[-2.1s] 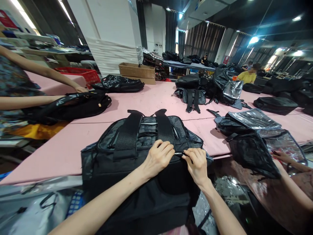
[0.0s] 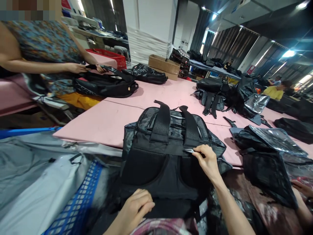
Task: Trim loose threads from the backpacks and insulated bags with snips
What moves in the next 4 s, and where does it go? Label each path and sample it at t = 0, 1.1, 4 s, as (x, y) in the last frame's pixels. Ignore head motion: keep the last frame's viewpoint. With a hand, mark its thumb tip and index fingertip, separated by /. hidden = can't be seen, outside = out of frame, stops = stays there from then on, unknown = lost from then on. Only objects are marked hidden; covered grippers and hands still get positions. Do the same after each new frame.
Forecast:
black and camouflage backpack: (166, 163) (160, 163) (181, 175)
small metal thread snips: (190, 151) (178, 147) hidden
right hand: (193, 151)/(192, 151) (176, 146)/(176, 145) (206, 186)/(204, 189)

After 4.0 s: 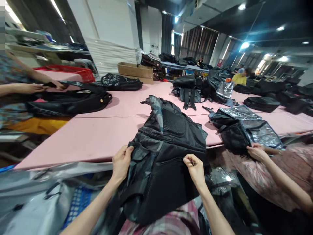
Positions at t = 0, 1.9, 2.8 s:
black and camouflage backpack: (164, 157) (183, 152) (183, 148)
small metal thread snips: hidden (220, 142) (196, 145)
right hand: (185, 159)/(185, 162) (212, 137)/(208, 137) (201, 148)/(200, 146)

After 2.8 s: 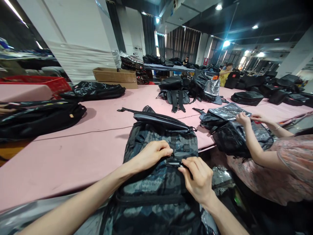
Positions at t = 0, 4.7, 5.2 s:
black and camouflage backpack: (159, 173) (140, 122) (142, 142)
left hand: (172, 150)/(168, 157) (86, 138)/(80, 129) (117, 117)/(110, 118)

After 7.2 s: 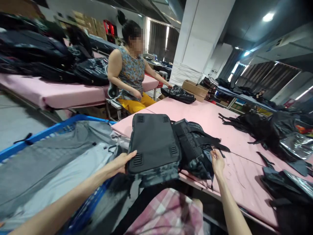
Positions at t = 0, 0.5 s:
black and camouflage backpack: (166, 149) (191, 153)
left hand: (140, 152)/(138, 162) (204, 184)/(204, 191)
right hand: (211, 152)/(211, 152) (217, 186)/(214, 180)

